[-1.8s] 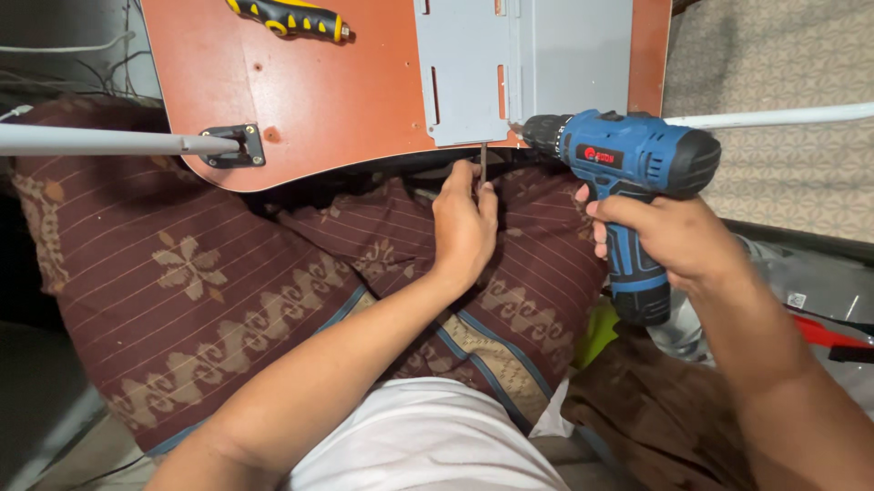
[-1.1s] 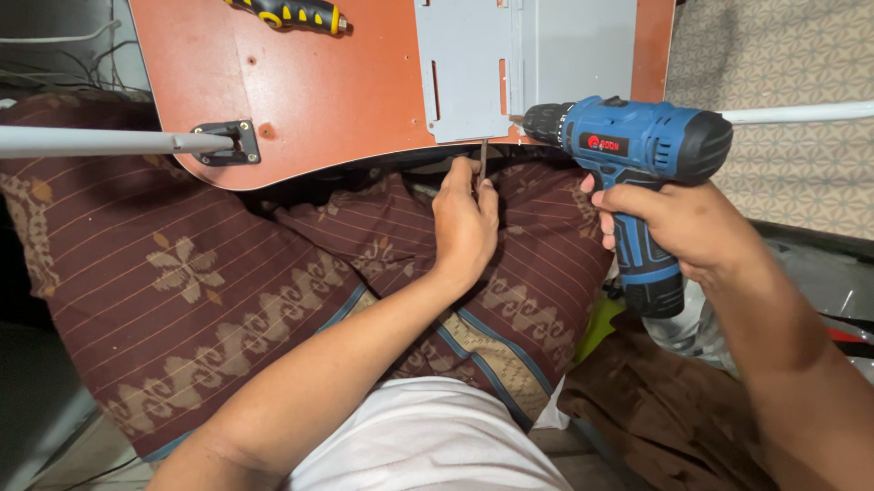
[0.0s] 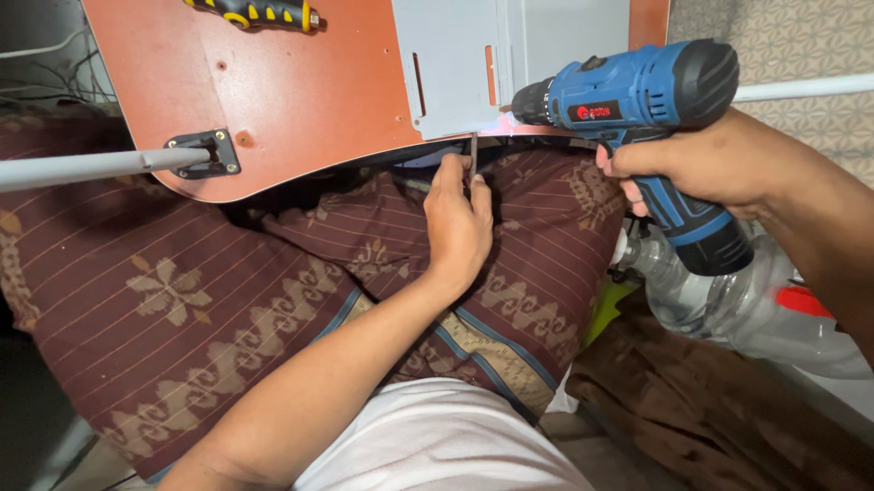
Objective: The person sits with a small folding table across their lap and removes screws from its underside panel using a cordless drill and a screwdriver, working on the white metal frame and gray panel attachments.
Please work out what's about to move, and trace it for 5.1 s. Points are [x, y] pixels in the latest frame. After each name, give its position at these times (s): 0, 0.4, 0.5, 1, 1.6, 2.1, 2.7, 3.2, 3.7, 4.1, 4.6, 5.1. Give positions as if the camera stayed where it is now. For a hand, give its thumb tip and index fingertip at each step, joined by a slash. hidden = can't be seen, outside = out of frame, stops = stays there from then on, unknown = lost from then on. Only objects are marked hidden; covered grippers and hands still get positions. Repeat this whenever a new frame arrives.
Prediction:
metal screwdriver shaft: [474, 161] [472, 160] [472, 159] [472, 158] [509, 148] [413, 92] [412, 75] stops
left hand: [476, 174]/[470, 167] [476, 175]/[470, 168] [475, 174]/[470, 166] [475, 173]/[469, 166] [491, 181]/[492, 166] [441, 96]/[456, 86] [454, 87]/[459, 70] [452, 84]/[449, 75] [458, 89]/[446, 76] [455, 87]/[445, 77] [444, 84]/[445, 75] [446, 85]/[444, 80]

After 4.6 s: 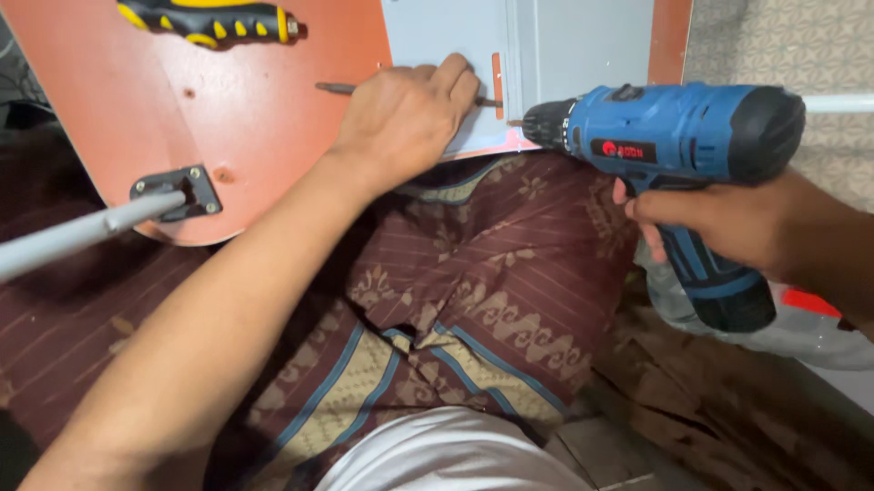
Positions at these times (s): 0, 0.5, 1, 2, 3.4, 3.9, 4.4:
blue cordless drill: [662, 145] [670, 142] [667, 153] [662, 179] [655, 195] stops
right hand: [630, 213]/[625, 202] [634, 208]/[628, 193] [631, 212]/[626, 202] [623, 233]/[609, 216] [616, 242]/[599, 228] stops

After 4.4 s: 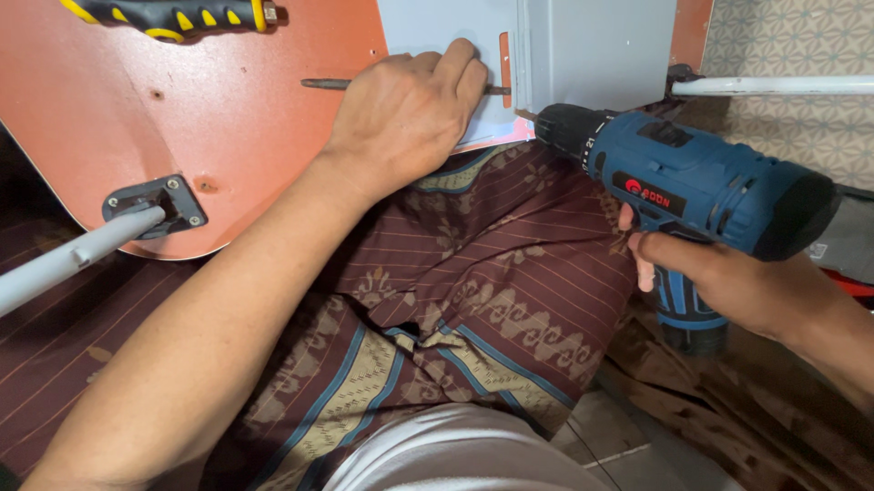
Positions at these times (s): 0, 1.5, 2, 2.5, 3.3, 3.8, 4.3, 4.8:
blue cordless drill: [683, 190] [782, 164] [599, 19] outside outside stops
yellow and black screwdriver handle: [168, 14] [168, 14] [168, 14] [168, 14] outside [657, 120] [809, 367] [629, 380]
metal screwdriver shaft: [406, 87] [410, 87] [398, 107] [300, 107] [278, 198] [357, 284] outside outside
left hand: [459, 94]/[456, 86] [460, 95]/[463, 80] [444, 113]/[466, 77] [345, 128]/[356, 81] [308, 216]/[328, 177] [339, 336]/[361, 283] outside/[519, 488] outside
right hand: [640, 243]/[622, 227] [707, 232]/[690, 191] [679, 36]/outside unknown

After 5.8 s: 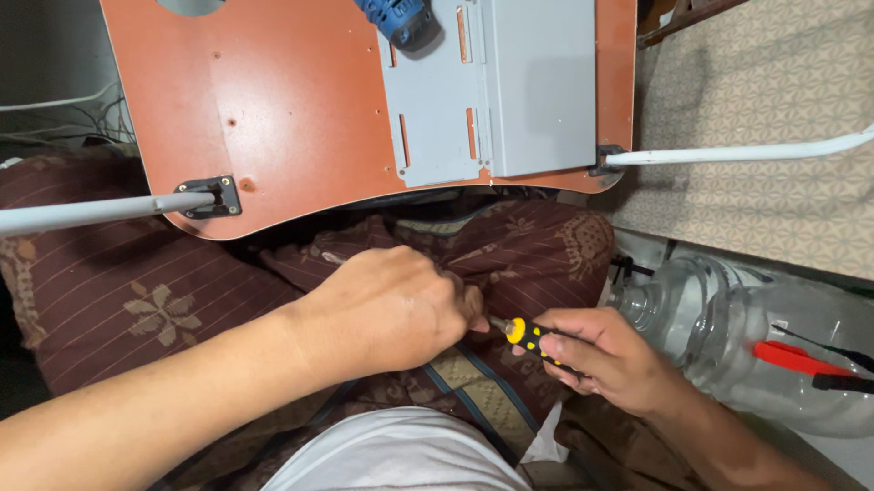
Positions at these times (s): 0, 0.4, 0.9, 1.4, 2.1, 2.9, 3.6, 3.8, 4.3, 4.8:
yellow and black screwdriver handle: [546, 342] [549, 334] [612, 279] [621, 227] [613, 221] [608, 218] [595, 207] [598, 212] [573, 201] [616, 198]
metal screwdriver shaft: [417, 293] [473, 302] [508, 229] [532, 187] [528, 182] [525, 180] [516, 176] [518, 180] [518, 175] [536, 176]
left hand: [457, 326]/[454, 315] [452, 313]/[456, 290] [465, 231]/[471, 176] [430, 176]/[432, 137] [428, 175]/[431, 136] [430, 176]/[432, 137] [430, 179]/[436, 140] [430, 179]/[435, 139] [474, 186]/[491, 143] [504, 178]/[522, 159]
right hand: [541, 344]/[522, 353] [545, 343]/[531, 347] [588, 294]/[575, 242] [599, 233]/[600, 202] [590, 226]/[591, 193] [586, 225]/[589, 192] [576, 233]/[572, 193] [613, 245]/[574, 198] [584, 232]/[560, 176] [590, 217]/[593, 205]

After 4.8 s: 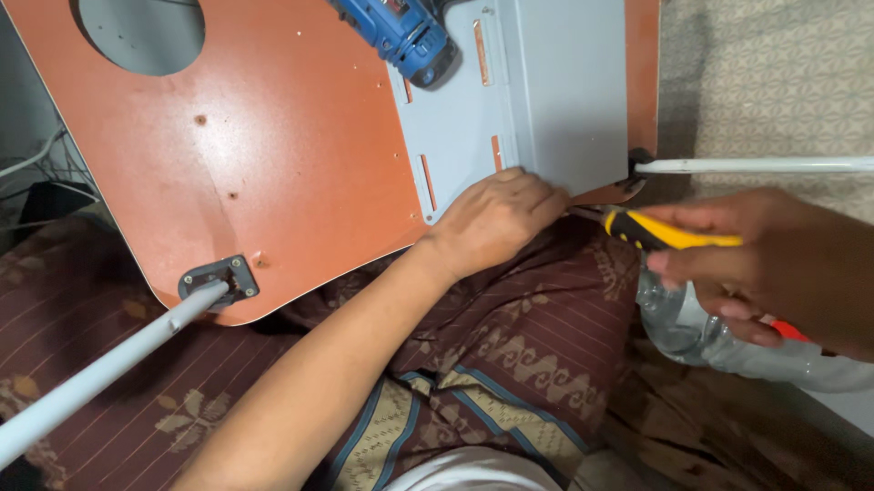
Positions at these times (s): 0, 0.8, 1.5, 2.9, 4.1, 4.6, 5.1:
yellow and black screwdriver handle: [672, 235] [647, 261] [652, 243] [652, 218] [641, 222] [618, 206] [626, 206]
metal screwdriver shaft: [580, 213] [552, 214] [566, 207] [561, 204] [555, 207] [562, 199] [555, 196]
left hand: [544, 217]/[562, 194] [466, 183]/[489, 156] [468, 179]/[489, 157] [540, 204]/[551, 197] [534, 201]/[540, 198] [545, 203]/[543, 200] [540, 203]/[536, 199]
right hand: [651, 264]/[642, 238] [647, 291]/[628, 245] [649, 211]/[652, 205] [683, 225]/[669, 252] [703, 240]/[681, 254] [692, 262]/[703, 243] [682, 237]/[682, 241]

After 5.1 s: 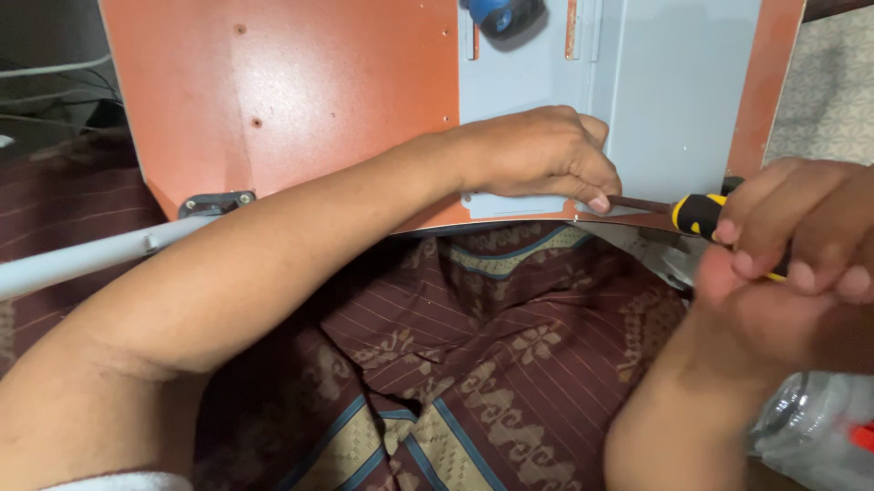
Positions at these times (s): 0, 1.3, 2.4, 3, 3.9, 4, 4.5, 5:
yellow and black screwdriver handle: [731, 226] [792, 245] [739, 251] [780, 256] [744, 228] [727, 234] [739, 232] [817, 207]
metal screwdriver shaft: [628, 202] [627, 208] [620, 212] [615, 206] [635, 209] [644, 215] [639, 200] [636, 190]
left hand: [604, 212]/[599, 207] [598, 226]/[599, 206] [658, 257]/[694, 210] [655, 251]/[682, 211] [641, 216]/[676, 203] [644, 222]/[670, 211] [649, 228]/[640, 203] [652, 218]/[624, 178]
right hand: [815, 281]/[804, 289] outside/[804, 233] [725, 269]/[762, 255] [743, 282]/[756, 240] [736, 264]/[786, 221] [735, 276]/[769, 228] [729, 276]/[788, 233] [798, 227]/outside

